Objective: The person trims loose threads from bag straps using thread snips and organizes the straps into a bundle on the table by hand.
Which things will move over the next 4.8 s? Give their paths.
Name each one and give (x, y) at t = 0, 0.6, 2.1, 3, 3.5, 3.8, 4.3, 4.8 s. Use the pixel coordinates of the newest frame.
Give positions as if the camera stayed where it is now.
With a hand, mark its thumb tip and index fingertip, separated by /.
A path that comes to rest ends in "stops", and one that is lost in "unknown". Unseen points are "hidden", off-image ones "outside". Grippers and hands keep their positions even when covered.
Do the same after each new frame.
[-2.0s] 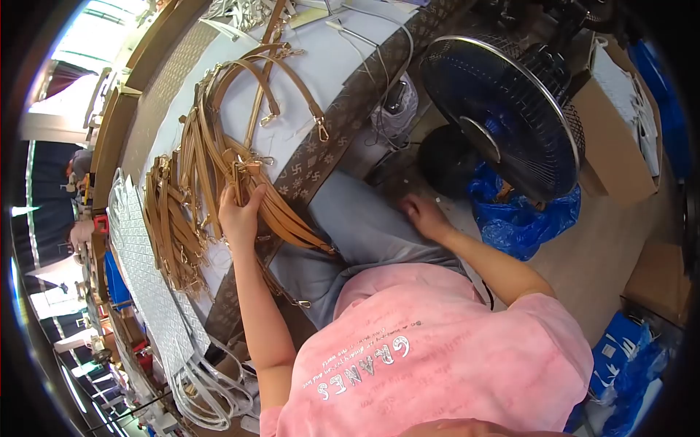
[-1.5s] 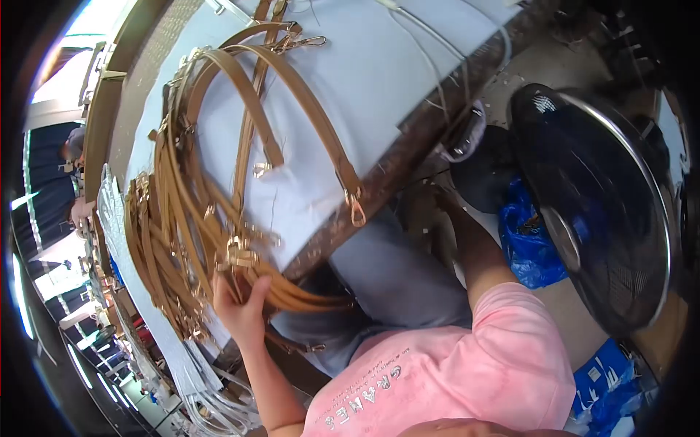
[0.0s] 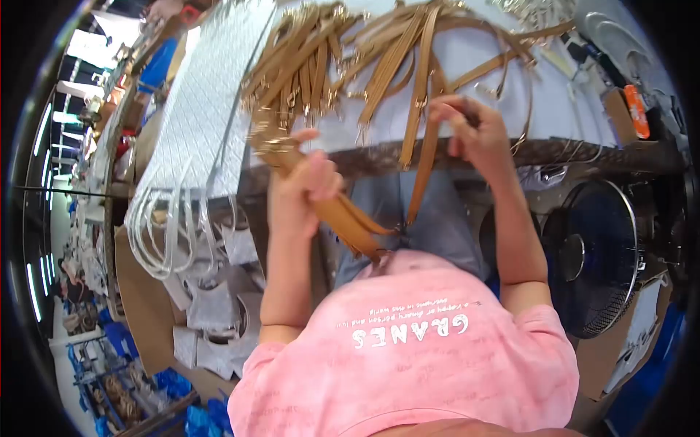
blue thread snips: (468, 115) (426, 225) hidden hidden (458, 77) (419, 89) hidden hidden
bundle of tan straps: (326, 202) (325, 205) (317, 185) (358, 163) (347, 172) (346, 161) (306, 221) (353, 214)
left hand: (309, 150)/(316, 139) (344, 172)/(353, 166) (338, 134)/(349, 122) (368, 107)/(371, 98) (371, 105)/(373, 95) (347, 86)/(358, 83) (284, 166)/(294, 151) (326, 180)/(331, 176)
right hand: (447, 111)/(434, 107) (408, 220)/(398, 209) (418, 164)/(400, 151) (385, 54)/(370, 66) (471, 24)/(439, 19) (394, 49)/(377, 56) (403, 53)/(399, 49) (389, 52)/(391, 49)

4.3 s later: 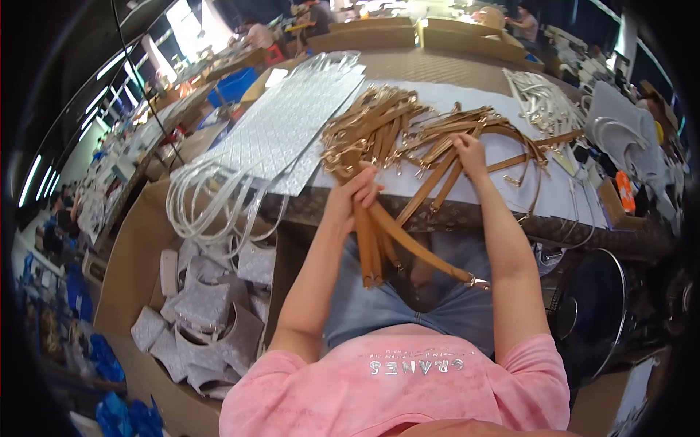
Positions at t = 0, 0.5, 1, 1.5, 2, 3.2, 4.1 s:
blue thread snips: hidden hidden hidden (480, 137) hidden (517, 137) (516, 128)
bundle of tan straps: (365, 219) (374, 267) (342, 261) (325, 89) (387, 105) stops
bundle of tan straps: (448, 129) (448, 129) (448, 129) (448, 129) (448, 129) (487, 100) (477, 117)
left hand: (370, 170)/(377, 165) (361, 230)/(365, 229) (321, 246)/(326, 249) (360, 29)/(344, 27) (452, 127)/(445, 123) (492, 119)/(486, 124) (482, 133)/(477, 121)
right hand: (455, 137)/(452, 135) (445, 136)/(446, 135) (448, 137)/(448, 135) (470, 126)/(473, 122) (491, 129)/(495, 120) (523, 113)/(514, 107) (530, 109)/(517, 102)

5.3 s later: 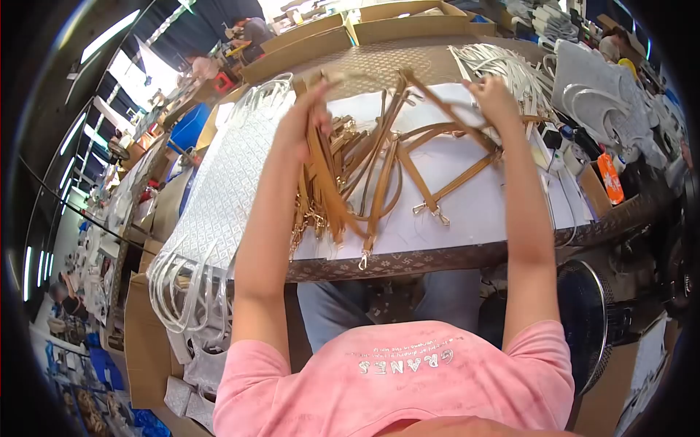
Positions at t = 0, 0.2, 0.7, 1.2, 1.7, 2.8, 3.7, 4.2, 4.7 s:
blue thread snips: hidden hidden hidden (488, 153) (448, 162) (461, 148) (475, 176) (489, 191) (411, 165)
bundle of tan straps: (323, 164) (338, 189) (340, 181) (395, 177) (355, 157) (363, 196) (355, 170) (366, 150) (364, 156)
left hand: (323, 87)/(328, 94) (336, 119)/(331, 136) (343, 112)/(351, 112) (433, 139)/(424, 126) (384, 85)/(372, 99) (363, 111)/(375, 120) (377, 112)/(370, 115) (382, 107)/(378, 103) (373, 115)/(376, 110)
right hand: (465, 87)/(475, 83) (414, 93)/(406, 91) (436, 118)/(429, 119) (506, 118)/(495, 109) (442, 122)/(419, 122) (449, 139)/(441, 135) (497, 140)/(480, 133) (503, 153)/(485, 148) (413, 116)/(389, 119)

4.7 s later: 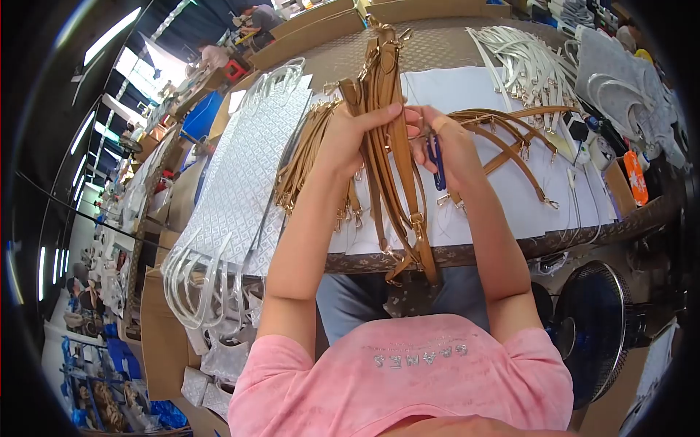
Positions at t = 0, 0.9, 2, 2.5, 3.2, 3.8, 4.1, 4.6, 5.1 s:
blue thread snips: (436, 160) (438, 74) hidden hidden (428, 306) (371, 207) (358, 150) (405, 58) (431, 73)
bundle of tan straps: (385, 147) (358, 60) (360, 55) (300, 244) (305, 330) (222, 284) (217, 169) (304, 112) (279, 139)
tan strap with gold clasp: hidden (406, 228) (460, 209) (432, 306) (373, 297) (324, 317) (324, 317) (360, 125) (317, 170)
left hand: (394, 104)/(397, 98) (409, 13)/(386, 26) outside (300, 180)/(308, 177) (294, 296)/(299, 302) (245, 248)/(264, 183) (250, 72)/(263, 36) (314, 62)/(322, 45) (289, 64)/(289, 68)
right hand: (439, 105)/(411, 107) (424, 35)/(403, 38) (430, 121)/(418, 123) (425, 274)/(428, 261) (397, 336)/(404, 318) (352, 141)/(319, 155) (323, 88)/(298, 110) outside/(335, 6) (432, 109)/(428, 102)

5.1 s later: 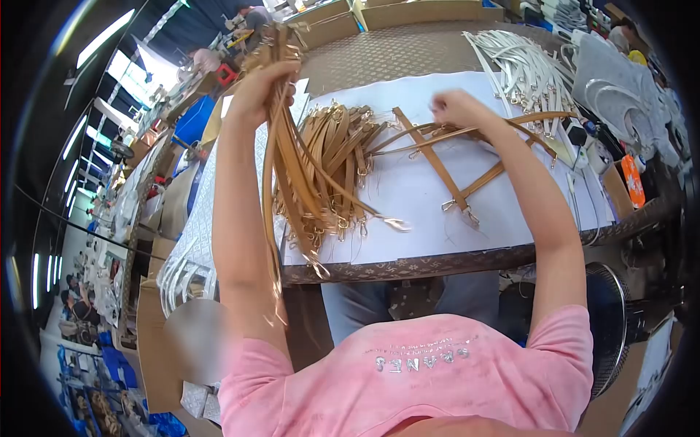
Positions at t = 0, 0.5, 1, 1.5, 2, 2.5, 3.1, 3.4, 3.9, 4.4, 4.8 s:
blue thread snips: (447, 82) (460, 94) (429, 224) (430, 216) hidden hidden (449, 269) hidden hidden hidden (329, 257)
bundle of tan straps: (287, 147) (323, 178) stops
bundle of tan straps: hidden hidden (321, 247) (411, 273) (401, 267) (439, 232) (420, 181) (375, 121) (390, 131) (199, 234) (309, 282)
left hand: (296, 67)/(295, 71) (375, 122)/(371, 134) (279, 214)/(297, 208) (415, 260)/(410, 246) (410, 262)/(407, 246) (445, 219)/(450, 211) (456, 112)/(457, 110) (405, 50)/(403, 49) (412, 68)/(419, 75) (62, 297)/(82, 306) (266, 259)/(265, 258)
right hand: (437, 116)/(433, 108) (448, 101)/(450, 97) (419, 229)/(418, 216) (418, 225)/(417, 219) (442, 248)/(432, 240) (438, 258)/(432, 253) (444, 279)/(432, 257) (463, 216)/(451, 197) (436, 123)/(422, 121) (371, 231)/(357, 217) (316, 262)/(320, 245)

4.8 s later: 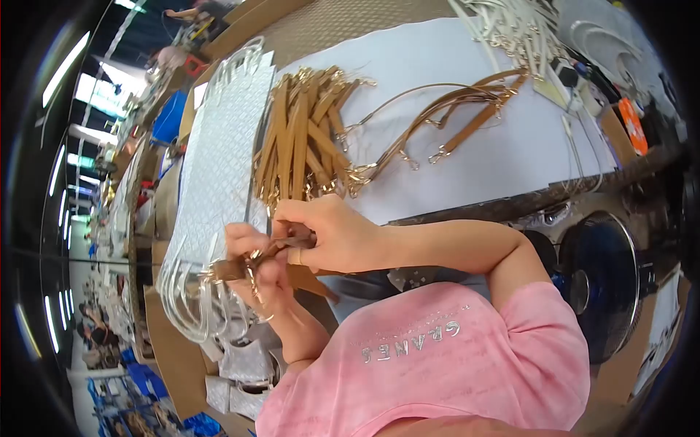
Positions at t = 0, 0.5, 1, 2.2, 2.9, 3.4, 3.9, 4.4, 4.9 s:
blue thread snips: (302, 237) hidden hidden (449, 227) hidden hidden (489, 138) (487, 125) (485, 114)
bundle of tan straps: (287, 268) (228, 305) (337, 258) (296, 261) (351, 213) (394, 160) (395, 165) (396, 159) (441, 165)
left hand: (238, 250)/(239, 249) (136, 315)/(157, 315) (350, 208)/(347, 210) (233, 199)/(244, 201) (357, 160)/(354, 148) (434, 105)/(433, 90) (422, 130)/(429, 128) (420, 105)/(424, 103) (464, 134)/(450, 124)
right hand: (287, 245)/(290, 225) (441, 75)/(430, 62) (380, 276)/(368, 275) (433, 239)/(431, 219) (439, 250)/(431, 230) (525, 191)/(510, 176) (494, 92)/(462, 90) (466, 106)/(451, 104) (489, 66)/(468, 62)

